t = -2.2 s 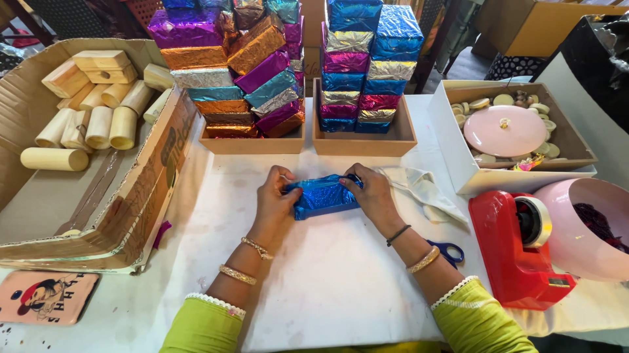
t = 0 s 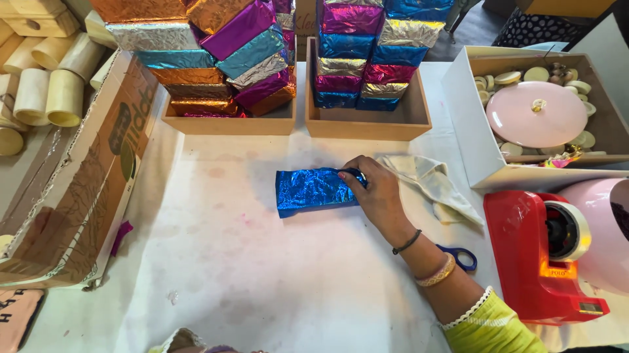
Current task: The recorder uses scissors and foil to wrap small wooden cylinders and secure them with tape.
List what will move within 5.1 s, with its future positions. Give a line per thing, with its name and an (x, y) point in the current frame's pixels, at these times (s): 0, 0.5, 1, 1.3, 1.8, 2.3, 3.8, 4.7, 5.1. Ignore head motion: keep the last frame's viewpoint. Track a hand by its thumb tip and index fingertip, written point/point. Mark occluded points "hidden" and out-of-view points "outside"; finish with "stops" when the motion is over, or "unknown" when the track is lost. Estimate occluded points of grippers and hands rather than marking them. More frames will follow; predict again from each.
blue foil-wrapped block: (319, 190) (319, 190) (320, 190) (322, 191) (334, 194) (338, 193) stops
white handkerchief: hidden (179, 344) (185, 342) (405, 304) hidden hidden hidden hidden hidden
right hand: (341, 174)/(346, 171) (340, 174)/(346, 171) (341, 176)/(347, 173) (344, 177)/(348, 174) (347, 181)/(351, 176) (364, 179)/(360, 182) (361, 185)/(363, 185) (362, 176)/(355, 174) (377, 173)/(372, 160)

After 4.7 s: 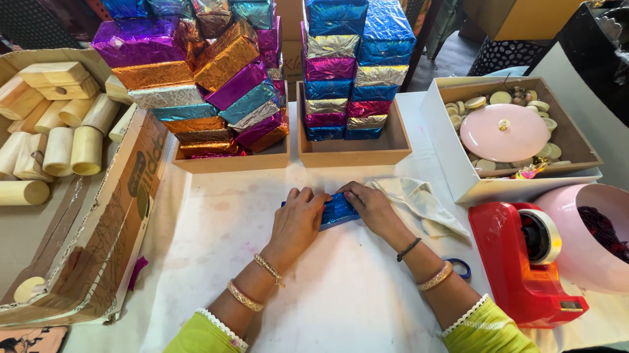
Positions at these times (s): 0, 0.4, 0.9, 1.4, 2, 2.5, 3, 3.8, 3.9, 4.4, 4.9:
blue foil-wrapped block: (326, 212) (327, 211) (314, 218) (312, 218) stops
left hand: (320, 210)/(329, 199) (322, 211)/(330, 201) (306, 196)/(309, 188) (289, 209)/(287, 200) (297, 215)/(300, 208) (299, 217)/(290, 214) (295, 214)/(281, 230) (280, 210)/(268, 218) (276, 205)/(265, 212) (273, 206)/(266, 211) (295, 214)/(293, 212)
right hand: (347, 195)/(341, 194) (359, 191)/(353, 180) (333, 209)/(329, 203) (332, 209)/(327, 203) (332, 209)/(327, 203) (332, 209)/(327, 202) (326, 212)/(323, 203) stops

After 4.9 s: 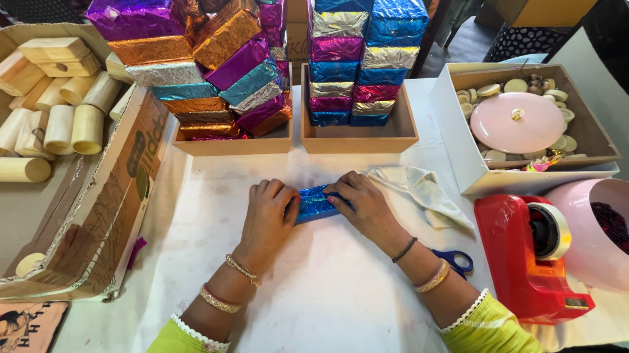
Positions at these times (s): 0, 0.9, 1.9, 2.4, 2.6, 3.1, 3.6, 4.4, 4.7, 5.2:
blue foil-wrapped block: (312, 204) (317, 202) (322, 199) (324, 200) (329, 199) (334, 199) (330, 199) stops
piece of clear tape: hidden hidden hidden hidden hidden hidden (559, 271) (570, 295) (569, 302) (487, 311)
left hand: (298, 200)/(295, 198) (313, 216)/(315, 201) (315, 215)/(316, 202) (318, 219)/(316, 195) (318, 221)/(316, 197) (318, 222)/(321, 196) (314, 221)/(318, 195) stops
right hand: (330, 201)/(329, 191) (332, 200)/(328, 192) (338, 193)/(334, 180) (346, 186)/(337, 182) (361, 177)/(349, 171) (541, 252)/(545, 240) (568, 276)/(560, 276) (570, 300)/(572, 294) (570, 305)/(582, 309) (499, 312)/(511, 312)

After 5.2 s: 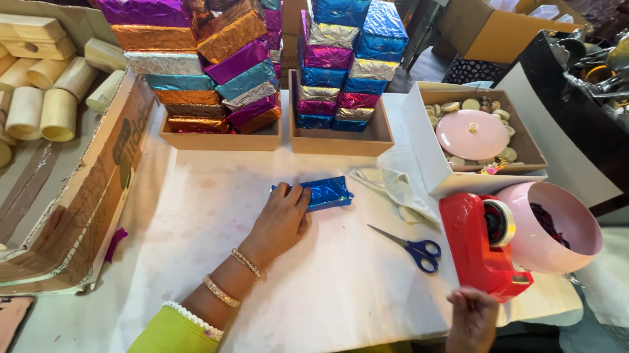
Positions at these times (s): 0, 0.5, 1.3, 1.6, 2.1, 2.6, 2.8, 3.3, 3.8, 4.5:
blue foil-wrapped block: (317, 194) (313, 196) (314, 195) (316, 195) (317, 197) (319, 195) (321, 196) (319, 191) (325, 177) (319, 191)
piece of clear tape: (454, 297) (330, 191) (314, 183) (317, 187) (319, 187) hidden hidden hidden hidden hidden
left hand: (302, 217)/(305, 191) (303, 218)/(306, 192) (304, 217)/(306, 190) (305, 215)/(307, 191) (304, 217)/(307, 191) (306, 217)/(310, 192) (310, 214)/(308, 186) (313, 212)/(311, 179) (318, 206)/(309, 178) (317, 195)/(300, 164)
right hand: (464, 297)/(473, 296) (333, 193)/(338, 190) (318, 185)/(320, 180) (318, 188)/(322, 175) (320, 188)/(330, 178) (350, 174)/(358, 173) (352, 183)/(359, 184) (346, 188)/(352, 176) (335, 183)/(346, 149) (327, 199)/(324, 166)

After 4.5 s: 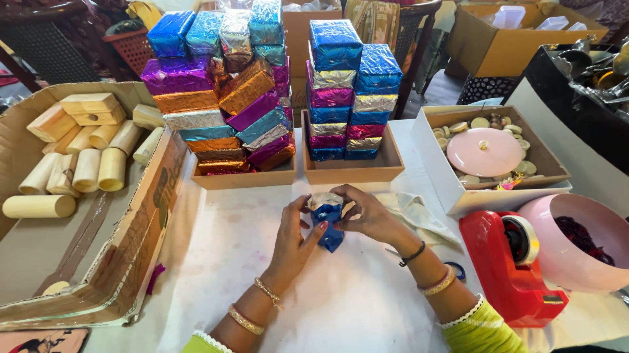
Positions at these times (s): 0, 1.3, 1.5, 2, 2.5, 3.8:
left hand: (325, 225)/(308, 196) (327, 211)/(326, 204) (325, 209)/(322, 204) (324, 209)/(323, 205) (323, 208)/(323, 205) (324, 215)/(316, 208)
right hand: (336, 227)/(330, 196) (336, 215)/(338, 196) stops

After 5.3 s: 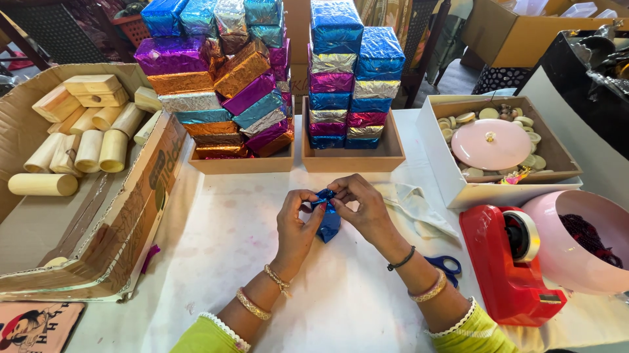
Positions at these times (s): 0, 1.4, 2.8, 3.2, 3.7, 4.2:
right hand: (334, 203)/(333, 188) (336, 202)/(333, 190) (336, 205)/(347, 186) (337, 205)/(343, 188) (338, 209)/(334, 193) (334, 206)/(333, 187)

